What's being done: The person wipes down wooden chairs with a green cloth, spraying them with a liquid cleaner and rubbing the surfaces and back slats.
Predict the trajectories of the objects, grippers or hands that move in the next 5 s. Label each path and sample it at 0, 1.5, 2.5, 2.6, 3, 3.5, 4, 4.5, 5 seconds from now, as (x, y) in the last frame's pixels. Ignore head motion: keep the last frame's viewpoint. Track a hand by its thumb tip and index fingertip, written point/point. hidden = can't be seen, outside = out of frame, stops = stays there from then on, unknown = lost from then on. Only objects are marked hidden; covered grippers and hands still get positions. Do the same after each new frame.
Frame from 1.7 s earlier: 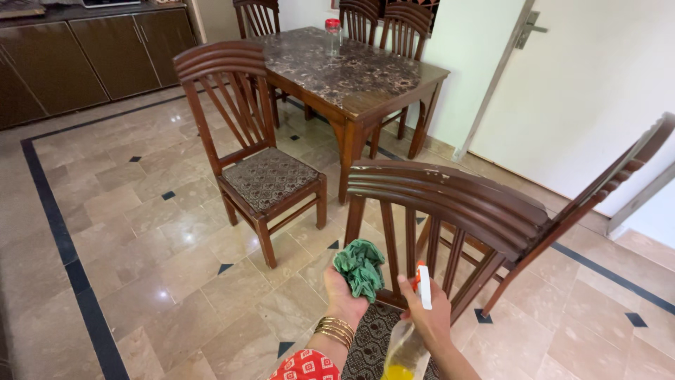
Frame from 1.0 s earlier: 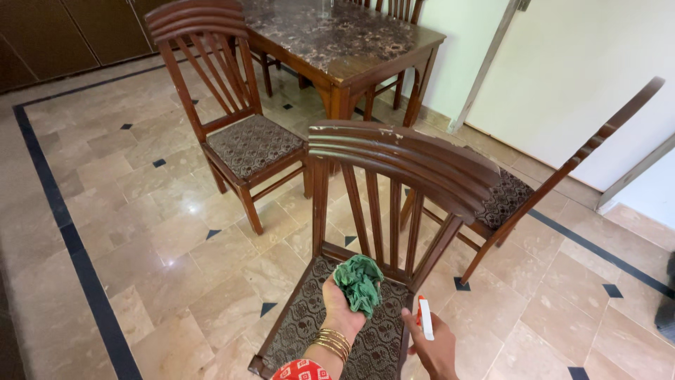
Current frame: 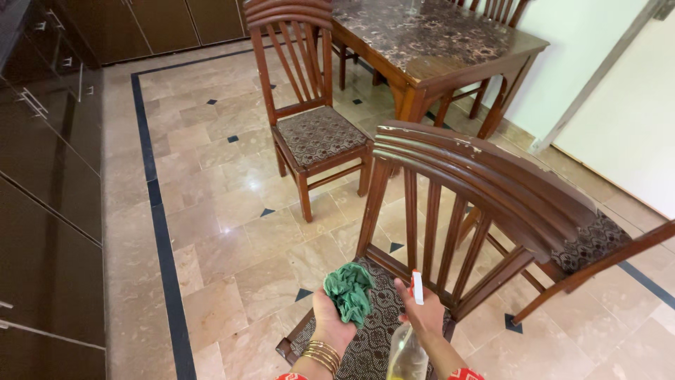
green cloth: (349, 292) (67, 295) outside outside outside outside outside outside (36, 292)
spray bottle of yellow cleaner: (408, 343) (156, 328) outside outside outside outside outside stops
left hand: (330, 280)/(350, 269) (41, 281)/(58, 271) outside outside outside outside outside outside outside/(32, 267)
right hand: (397, 280)/(407, 294) (121, 311)/(121, 281) outside outside outside outside outside outside (59, 270)/(27, 255)

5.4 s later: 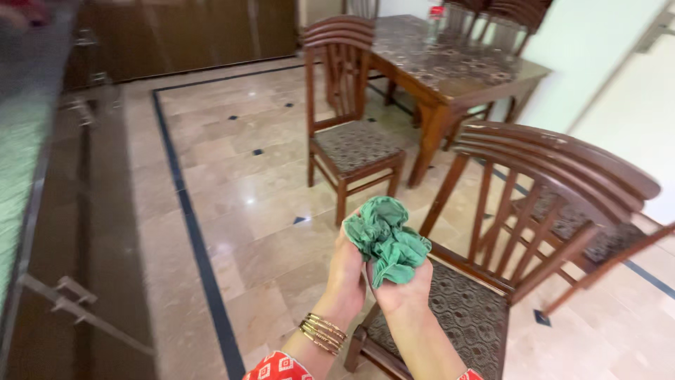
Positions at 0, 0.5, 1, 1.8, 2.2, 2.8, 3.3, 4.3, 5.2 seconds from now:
green cloth: (386, 240) (449, 205) (481, 200) (588, 148) (569, 121) (534, 122) (481, 117) (542, 113) (608, 141)
left hand: (356, 219)/(370, 208) (421, 176)/(437, 178) (460, 165)/(471, 171) (523, 115)/(521, 112) (500, 103)/(501, 107) (476, 91)/(483, 95) (466, 97)/(480, 103) (527, 81)/(520, 77) (574, 114)/(563, 108)
right hand: (407, 237)/(398, 224) (467, 206)/(457, 189) (498, 202)/(493, 184) (618, 154)/(617, 142) (564, 122)/(574, 117) (526, 132)/(528, 119) (460, 123)/(469, 112) (527, 120)/(535, 115) (571, 144)/(590, 136)

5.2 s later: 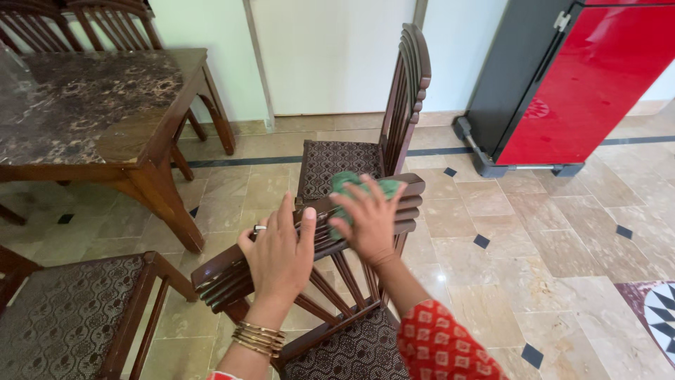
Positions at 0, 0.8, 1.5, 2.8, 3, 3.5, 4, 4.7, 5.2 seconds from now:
green cloth: (356, 192) (321, 197) (352, 191) (339, 190) (398, 175) (390, 202) (273, 238) (230, 261) (312, 228)
left hand: (309, 215)/(284, 196) (312, 214)/(301, 208) (317, 218)/(300, 211) (317, 217)/(298, 208) (315, 216)/(301, 210) (200, 254)/(220, 247) (172, 266)/(213, 261) (159, 281)/(205, 257) (163, 284)/(207, 263)
right hand: (329, 220)/(336, 196) (304, 238)/(301, 206) (336, 223)/(339, 188) (327, 211)/(325, 195) (395, 182)/(393, 173) (366, 204)/(392, 188) (279, 264)/(264, 234) (212, 302)/(192, 271) (293, 236)/(294, 207)

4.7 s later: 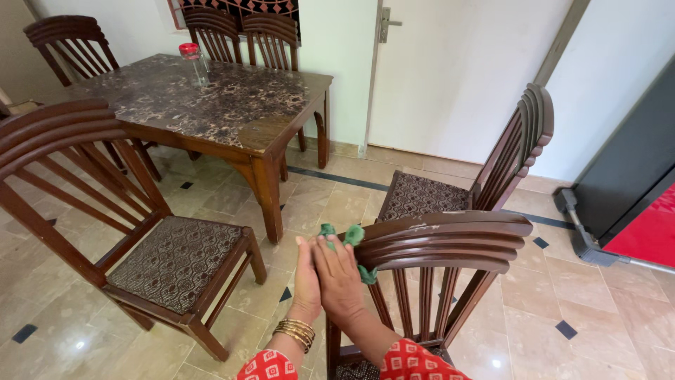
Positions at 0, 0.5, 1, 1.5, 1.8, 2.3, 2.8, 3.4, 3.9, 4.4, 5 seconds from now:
green cloth: (350, 243) (427, 236) (357, 240) (407, 242) (334, 251) (396, 244) (313, 240) (480, 257) (423, 247) (514, 260) (488, 269)
left hand: (296, 240)/(330, 233) (295, 244)/(328, 240) (293, 246)/(326, 238) (289, 245)/(326, 240) (291, 246)/(326, 240) (287, 245)/(315, 239) (288, 244)/(320, 238) (294, 244)/(316, 240) (430, 242)/(405, 220) (439, 242)/(406, 222) (442, 243)/(413, 221)
right hand: (327, 271)/(321, 240) (408, 238)/(415, 214) (337, 257)/(337, 232) (395, 249)/(388, 219) (327, 265)/(324, 238) (385, 251)/(379, 219) (318, 269)/(303, 254) (473, 260)/(484, 239) (395, 270)/(408, 245) (506, 247)/(531, 240) (530, 242)/(531, 238)

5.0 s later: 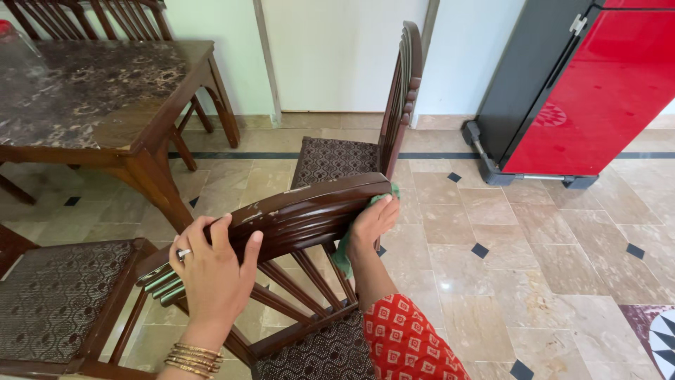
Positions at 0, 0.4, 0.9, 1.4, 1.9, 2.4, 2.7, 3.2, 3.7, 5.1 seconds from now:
green cloth: (356, 234) (359, 199) (354, 220) (352, 249) (373, 196) (351, 221) (358, 224) (306, 236) (344, 233) (272, 269)
left hand: (257, 236)/(225, 217) (334, 203)/(307, 186) (344, 206)/(307, 180) (344, 209)/(308, 179) (343, 210)/(306, 180) (346, 211)/(308, 180) (342, 212)/(309, 181) (267, 253)/(240, 225) (150, 295)/(151, 277) (134, 303)/(146, 280)
right hand: (387, 198)/(393, 192) (344, 199)/(345, 189) (389, 183)/(377, 177) (392, 219)/(380, 219) (385, 192)/(379, 191) (314, 227)/(351, 214) (366, 213)/(391, 202) (291, 244)/(322, 224) (337, 233)/(365, 225) (284, 240)/(290, 232)

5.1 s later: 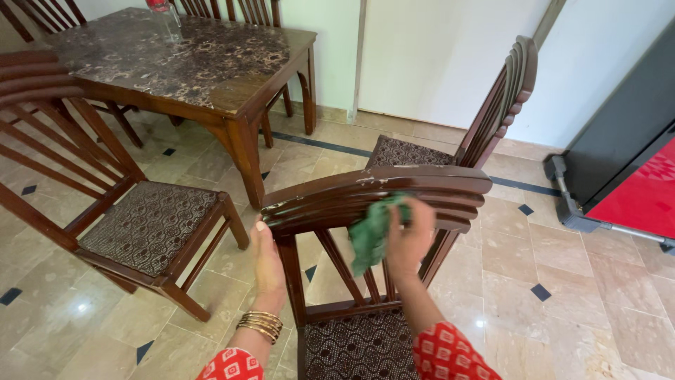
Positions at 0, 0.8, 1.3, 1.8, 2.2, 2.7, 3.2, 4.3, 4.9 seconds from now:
green cloth: (376, 230) (288, 235) (272, 229) (254, 225) (255, 222) (275, 201) (267, 225) (317, 225) (317, 221)
left hand: (260, 223)/(265, 210) (268, 249)/(281, 239) (283, 230)/(252, 223) (253, 216)/(248, 208) (249, 229)/(243, 215) (255, 204)/(270, 212) (268, 232)/(249, 225) (345, 238)/(326, 217) (350, 234)/(324, 214)
right hand: (393, 206)/(400, 201) (292, 224)/(292, 211) (344, 215)/(337, 206) (337, 190)/(334, 182) (340, 191)/(338, 185) (344, 192)/(343, 188) (337, 188)/(337, 183) (333, 188)/(334, 180) (324, 189)/(326, 179)

